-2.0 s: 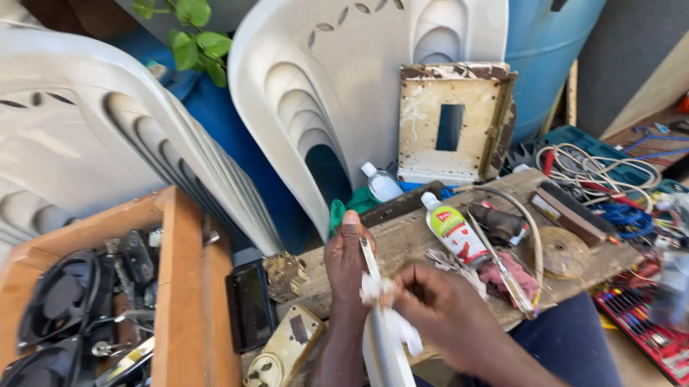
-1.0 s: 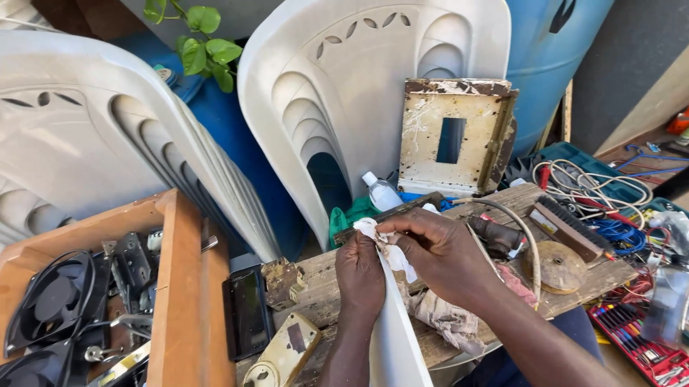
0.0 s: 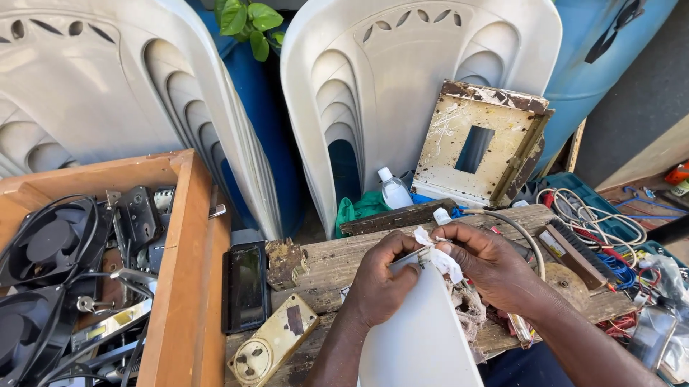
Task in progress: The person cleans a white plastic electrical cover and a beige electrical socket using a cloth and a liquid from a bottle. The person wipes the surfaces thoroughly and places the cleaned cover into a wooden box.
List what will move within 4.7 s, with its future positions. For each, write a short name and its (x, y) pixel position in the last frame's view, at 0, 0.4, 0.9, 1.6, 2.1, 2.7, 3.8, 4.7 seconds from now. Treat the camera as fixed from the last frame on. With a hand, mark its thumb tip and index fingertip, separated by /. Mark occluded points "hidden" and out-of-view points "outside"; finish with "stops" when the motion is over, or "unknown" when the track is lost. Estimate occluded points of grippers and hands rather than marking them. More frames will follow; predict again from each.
white plastic electrical cover: (418, 339) (426, 361) (421, 352) (424, 361) (427, 365) (426, 363) (432, 371) (427, 371)
small white tissue: (439, 256) (434, 288) (483, 280) (424, 292) (452, 306) (435, 310) (468, 303) (440, 300)
left hand: (414, 265)/(425, 257) (430, 295)/(429, 283) (419, 293)/(419, 279) (424, 299)/(423, 291) (428, 304)/(426, 289) (428, 302)/(425, 292) (433, 303)/(431, 293) (425, 300)/(423, 287)
right hand: (443, 245)/(427, 241) (439, 277)/(441, 288) (491, 276)/(481, 263) (434, 288)/(432, 278) (459, 297)/(444, 285) (432, 291)/(421, 287) (450, 291)/(454, 285) (453, 301)/(438, 282)

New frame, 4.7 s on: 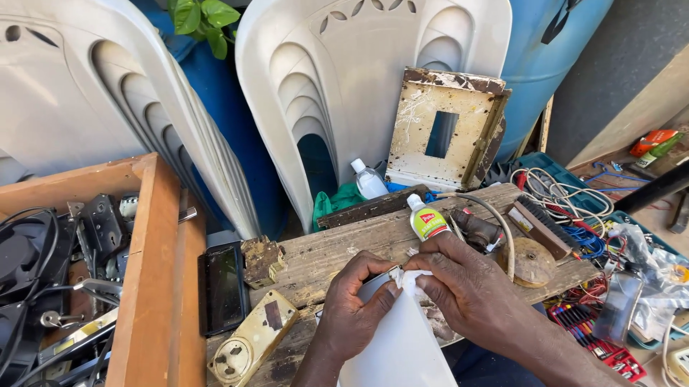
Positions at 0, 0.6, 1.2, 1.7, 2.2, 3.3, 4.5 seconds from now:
white plastic electrical cover: (401, 349) (406, 344) (408, 345) (411, 345) (410, 346) (403, 341) (391, 333)
small white tissue: (409, 281) (400, 268) (404, 264) (413, 262) (412, 270) (436, 251) (526, 230)
left hand: (396, 282)/(394, 270) (405, 276)/(400, 277) (403, 276)/(397, 273) (412, 290)/(409, 286) (410, 286)/(401, 287) (402, 285)/(398, 274) (384, 284)/(383, 268)
right hand: (420, 280)/(406, 264) (396, 253)/(398, 255) (430, 275)/(404, 254) (411, 272)/(432, 272) (415, 281)/(422, 276) (436, 259)/(450, 279) (526, 232)/(530, 234)

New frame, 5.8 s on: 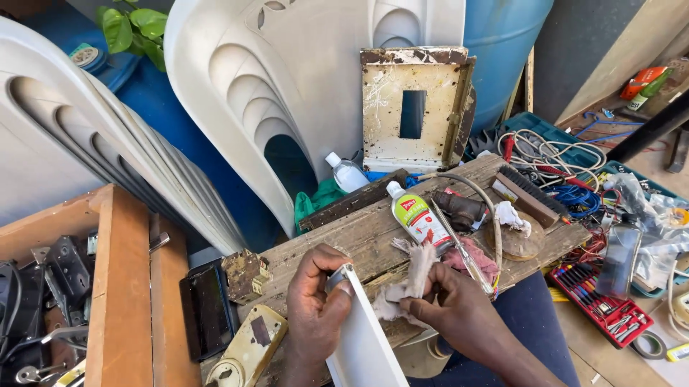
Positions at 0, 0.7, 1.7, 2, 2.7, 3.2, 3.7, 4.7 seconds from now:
white plastic electrical cover: (364, 344) (370, 348) (378, 352) (379, 357) (365, 359) (360, 352) (372, 360) (363, 329)
frayed pale pink cloth: (409, 282) (387, 298) (421, 339) (404, 338) (398, 342) (388, 357) (409, 348) (440, 335)
left hand: (345, 286)/(349, 267) (363, 284)/(358, 275) (375, 287)/(372, 277) (379, 290)/(377, 276) (363, 288)/(362, 271) (362, 290)/(358, 277) (368, 294)/(367, 281) (356, 252)/(357, 249)
right hand: (401, 305)/(427, 303) (395, 277)/(377, 270) (382, 270)/(400, 278) (388, 280)/(407, 290) (382, 272)/(385, 283) (385, 303)/(394, 307) outside (442, 311)/(440, 299)

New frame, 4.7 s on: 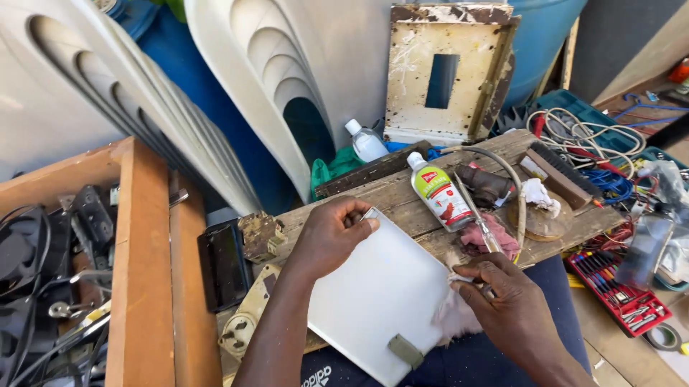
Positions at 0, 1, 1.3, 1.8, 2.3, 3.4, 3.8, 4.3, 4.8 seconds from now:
white plastic electrical cover: (377, 296) (356, 297) (357, 311) (355, 275) (397, 298) (379, 289) (387, 292) stops
frayed pale pink cloth: (456, 306) (447, 268) (385, 282) (403, 256) (422, 277) (388, 268) (381, 234) (365, 288) (361, 293)
left hand: (375, 220)/(375, 218) (325, 220)/(324, 219) (313, 231)/(311, 229) (284, 236)/(284, 226) (315, 246)/(327, 246) (318, 236)/(316, 217) (401, 289)/(378, 228) (338, 261)/(334, 232) (322, 256)/(330, 260)
right hand: (458, 285)/(457, 274) (417, 280)/(407, 258) (366, 251)/(363, 239) (347, 259)/(349, 244) (345, 259)/(334, 245) (391, 223)/(387, 220) (385, 212)/(383, 216) (423, 203)/(427, 187) (429, 207)/(444, 181)

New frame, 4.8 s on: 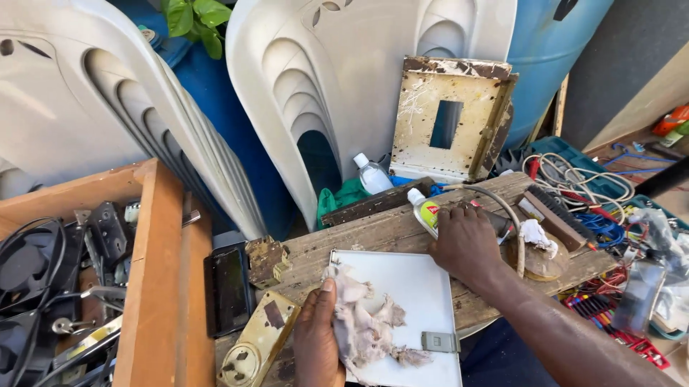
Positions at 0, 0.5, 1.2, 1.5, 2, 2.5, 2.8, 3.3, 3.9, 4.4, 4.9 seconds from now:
frayed pale pink cloth: (366, 325) (355, 315) (363, 321) (364, 321) (374, 325) (388, 325) (386, 329) (384, 323) (387, 325) (391, 324) (399, 329)
bottle with green and red label: (435, 219) (409, 279) (433, 301) (425, 285) (427, 300) (421, 298) (418, 292) (433, 284) (457, 294) (465, 300) (464, 292)
left hand: (330, 285)/(337, 289) (323, 290)/(320, 280) (337, 302)/(356, 284) (338, 307)/(363, 293) (351, 305)/(365, 289) (364, 307)/(374, 294) (362, 308)/(376, 299) (363, 306)/(384, 289) (365, 306)/(386, 290) (367, 298)/(382, 282) (380, 303)/(394, 288)
right hand: (432, 242)/(446, 218) (432, 281)/(413, 261) (460, 283)/(440, 286) (445, 267)/(436, 271) (449, 278)/(440, 272) (432, 282)/(441, 259) (434, 275)/(439, 258) (447, 269)/(449, 256) (472, 275)/(469, 274) (482, 282)/(471, 275) (475, 282)/(468, 267)

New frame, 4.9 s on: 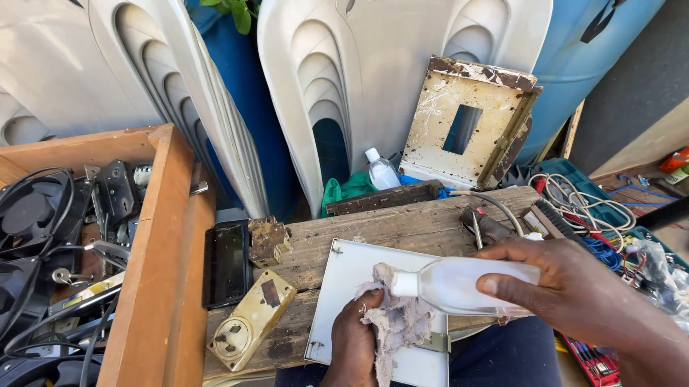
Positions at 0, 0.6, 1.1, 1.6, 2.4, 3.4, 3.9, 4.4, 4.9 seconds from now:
white plastic electrical cover: (379, 317) (379, 317) (379, 317) (379, 317) (379, 317) (375, 313) (376, 301) (376, 299) (370, 287)
frayed pale pink cloth: (396, 317) (372, 303) (353, 311) (362, 309) (385, 303) (408, 302) (378, 323) (364, 338) (348, 334)
bottle with green and red label: (468, 287) (510, 202) (558, 166) (522, 177) (522, 184) stops
left hand: (381, 290)/(395, 277) (353, 286)/(382, 279) (317, 309)/(323, 297) unknown
right hand: (479, 279)/(472, 265) (510, 223)/(495, 201) (544, 176)/(572, 167) (513, 191)/(540, 171) (437, 265)/(421, 247) (376, 255)/(380, 251) (333, 280)/(335, 284) (327, 299)/(317, 287) (321, 295)/(312, 285)

